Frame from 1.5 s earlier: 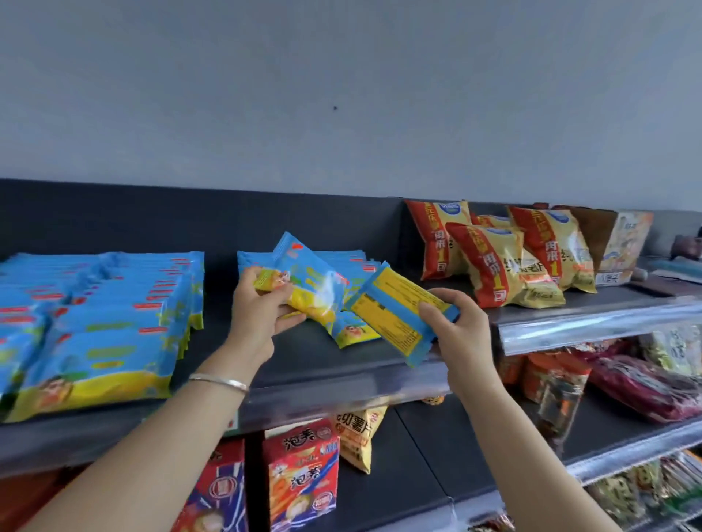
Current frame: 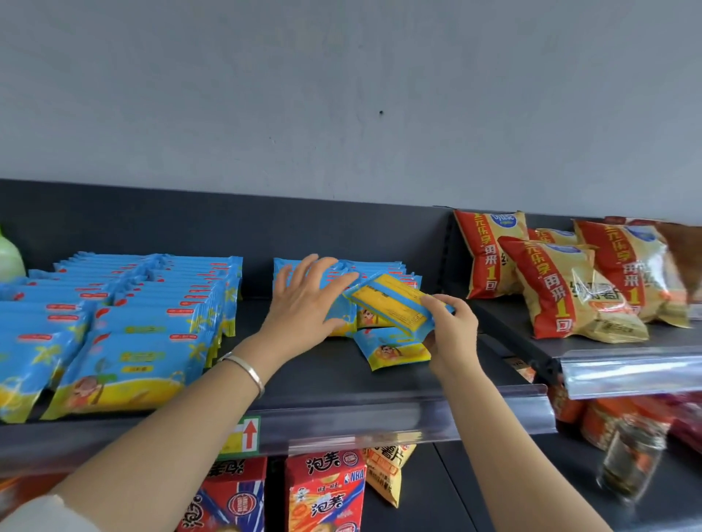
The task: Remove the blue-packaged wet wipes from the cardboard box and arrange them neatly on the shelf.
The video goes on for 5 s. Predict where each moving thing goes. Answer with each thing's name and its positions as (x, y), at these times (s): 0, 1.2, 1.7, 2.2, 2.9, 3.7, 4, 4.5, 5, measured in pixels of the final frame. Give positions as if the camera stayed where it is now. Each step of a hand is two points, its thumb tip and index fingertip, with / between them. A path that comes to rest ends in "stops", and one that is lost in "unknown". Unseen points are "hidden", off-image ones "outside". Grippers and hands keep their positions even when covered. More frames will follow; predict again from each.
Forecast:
blue wet wipes pack: (332, 302) (310, 312) stops
blue wet wipes pack: (389, 305) (350, 278) (341, 281) (351, 296) (417, 335) (408, 345) (405, 322) (393, 310) (400, 313)
blue wet wipes pack: (392, 347) (396, 320) (381, 318) (385, 319) (389, 306) (389, 306) hidden hidden hidden
left hand: (341, 320)/(349, 272) (333, 285)/(324, 289) (325, 285)/(316, 289) (338, 297)/(330, 298) (355, 302)/(363, 297) (383, 338)/(376, 299) (376, 313)/(375, 261) (359, 314)/(367, 264) (383, 317)/(389, 294)
right hand: (420, 298)/(426, 298) (428, 329)/(413, 312) (411, 330)/(393, 302) (399, 322)/(405, 301) (417, 315)/(408, 296) (406, 340)/(430, 301) (403, 312)/(420, 269) (403, 321)/(422, 271) (419, 328)/(430, 297)

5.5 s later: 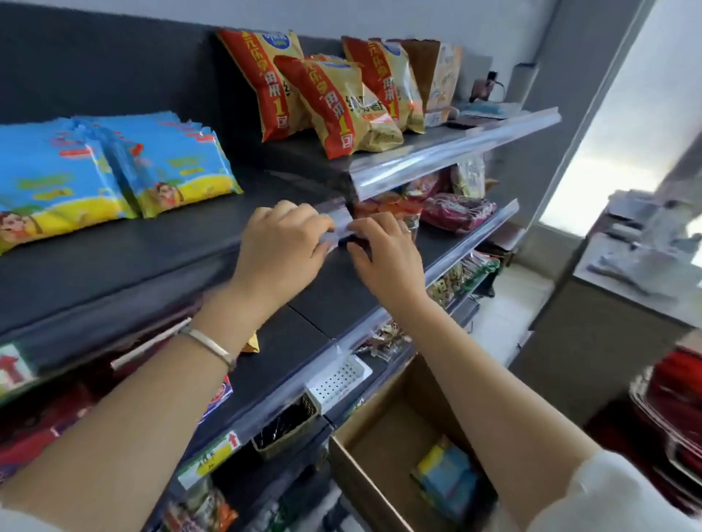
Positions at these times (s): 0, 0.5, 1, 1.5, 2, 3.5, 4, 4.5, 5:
blue wet wipes pack: (442, 466) (442, 466) (442, 466) (440, 482) (415, 429) (408, 342) (363, 281) (88, 155) (66, 198)
blue wet wipes pack: (458, 494) (458, 494) (458, 494) (458, 494) (458, 494) (443, 380) (447, 313) (286, 170) (202, 181)
left hand: (322, 240)/(322, 234) (414, 369)/(411, 366) (424, 432)/(420, 424) (414, 443)/(408, 434) (417, 431)/(408, 428) (400, 346)/(391, 338) (357, 286)/(336, 267) (54, 152)/(19, 103) (32, 191)/(39, 139)
right hand: (354, 243)/(353, 226) (467, 384)/(458, 368) (462, 454)/(452, 447) (447, 462)/(433, 456) (421, 431)/(419, 427) (442, 386)/(432, 366) (430, 293)/(432, 281) (311, 149)/(310, 139) (228, 181)/(238, 171)

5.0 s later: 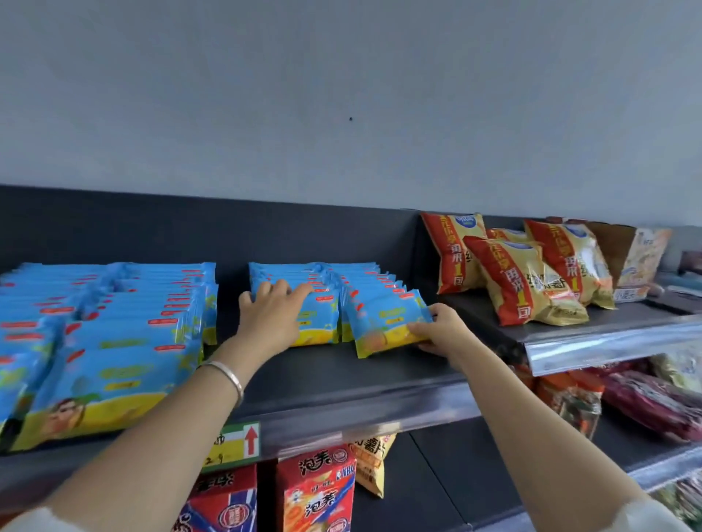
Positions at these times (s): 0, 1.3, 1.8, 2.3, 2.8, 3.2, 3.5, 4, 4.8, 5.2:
blue wet wipes pack: (305, 318) (297, 320) (291, 321) (291, 321) (288, 326) (286, 329) (287, 330) (287, 329) (290, 358) (290, 358)
blue wet wipes pack: (389, 322) (371, 316) (368, 316) (369, 315) (376, 317) (375, 319) (371, 319) (371, 318) (389, 353) (389, 353)
left hand: (292, 312)/(307, 281) (329, 320)/(330, 274) (308, 312)/(245, 260) (308, 309)/(272, 276) (320, 315)/(306, 268) (315, 320)/(307, 268) (320, 320)/(308, 268) (325, 308)/(319, 271) (287, 271)/(265, 260) (295, 262)/(283, 247)
right hand: (407, 324)/(416, 317) (371, 312)/(387, 294) (369, 319)/(383, 290) (369, 314)/(390, 280) (362, 315)/(366, 262) (366, 316)/(358, 269) (362, 317)/(357, 270) (357, 313)/(348, 270) (357, 270)/(367, 260) (357, 263)/(361, 252)

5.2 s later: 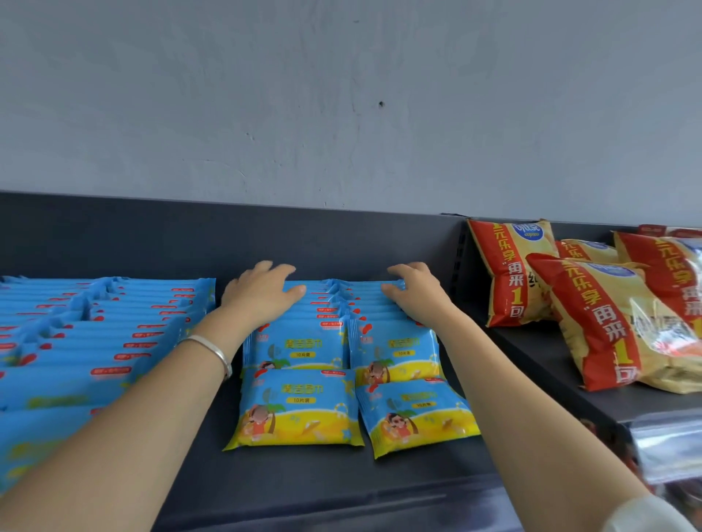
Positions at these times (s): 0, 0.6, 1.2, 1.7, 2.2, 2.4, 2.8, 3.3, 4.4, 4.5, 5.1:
blue wet wipes pack: (297, 409) (297, 409) (297, 409) (290, 412) (299, 353) (299, 351) (301, 355) (299, 353) (275, 368) stops
blue wet wipes pack: (418, 416) (418, 416) (422, 409) (422, 405) (392, 353) (391, 356) (392, 359) (387, 351) (406, 352) stops
row of blue wet wipes packs: (93, 356) (93, 356) (93, 356) (93, 356) (93, 356) (93, 356) (93, 356) (93, 356) (93, 356) (93, 356) (114, 387)
left hand: (303, 283)/(293, 262) (323, 363)/(346, 318) (324, 360)/(344, 314) (331, 434)/(309, 377) (311, 360)/(314, 315) (314, 361)/(318, 310) (317, 370)/(320, 302) (310, 374)/(322, 309) (203, 364)/(211, 320) (141, 378)/(151, 335) outside
right hand: (382, 284)/(389, 269) (391, 397)/(378, 355) (394, 407)/(385, 364) (398, 429)/(397, 368) (388, 350)/(378, 317) (383, 354)/(372, 314) (375, 372)/(376, 311) (373, 367)/(379, 312) (266, 382)/(257, 340) (228, 384)/(220, 340) outside/(48, 388)

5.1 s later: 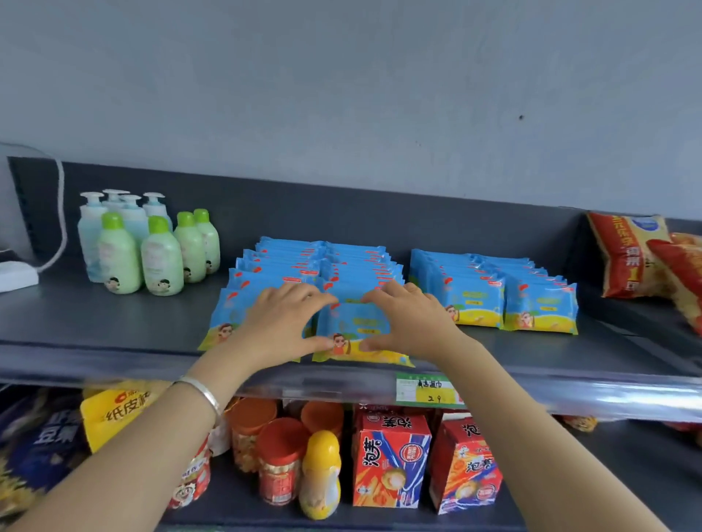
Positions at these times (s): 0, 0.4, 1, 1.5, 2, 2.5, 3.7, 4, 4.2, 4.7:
row of blue wet wipes packs: (360, 305) (353, 298) (362, 292) (367, 292) (364, 292) (361, 294) (360, 296) (360, 299) stops
row of blue wet wipes packs: (263, 294) (271, 293) (284, 282) stops
left hand: (341, 338)/(338, 294) (299, 341)/(307, 287) (350, 310)/(334, 261) (354, 313)/(331, 262) (349, 271)/(331, 248) (334, 264)/(332, 274) (337, 260)/(346, 262) (330, 255)/(331, 245) (319, 256)/(335, 257) (339, 253)/(341, 263)
right hand: (358, 340)/(361, 293) (357, 329)/(359, 285) (369, 318)/(393, 264) (375, 308)/(387, 298) (387, 278)/(397, 268) (373, 271)/(383, 271) (378, 269)/(375, 265) (380, 267)/(384, 260) (383, 262)/(385, 250) (383, 256)/(384, 259)

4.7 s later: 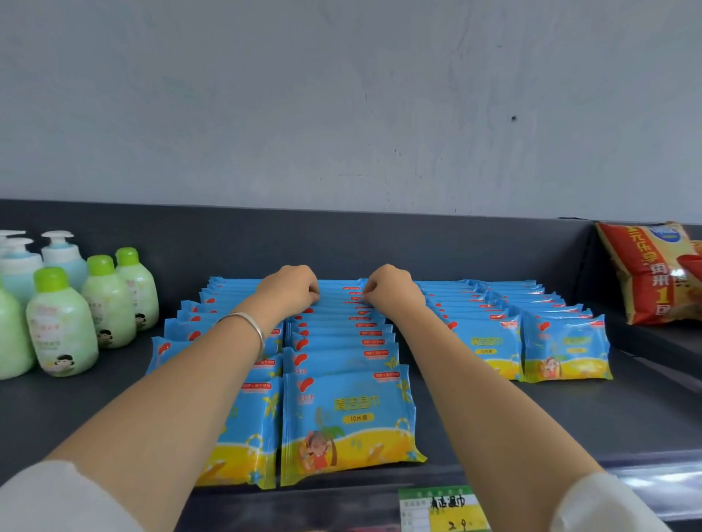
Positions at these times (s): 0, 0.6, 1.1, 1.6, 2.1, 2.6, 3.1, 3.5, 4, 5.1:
row of blue wet wipes packs: (214, 346) (214, 346) (214, 346) (214, 346) (214, 346) (214, 346) (214, 346) (214, 346) (196, 389) (193, 377)
left hand: (309, 294)/(313, 307) (318, 295)/(323, 295) (304, 298)/(307, 299) (306, 300)/(305, 297) (297, 306)/(298, 312) (306, 303)/(302, 304) (290, 300)/(299, 299) (227, 317)/(229, 299) (187, 348)/(175, 314) (192, 329)/(191, 303)
right hand: (366, 294)/(366, 297) (378, 291)/(376, 294) (384, 299)/(384, 297) (387, 293)/(379, 293) (370, 312)/(377, 314) (386, 309)/(391, 314) (399, 305)/(392, 311) (310, 330)/(304, 327) (239, 421)/(256, 354) (289, 335)/(286, 320)

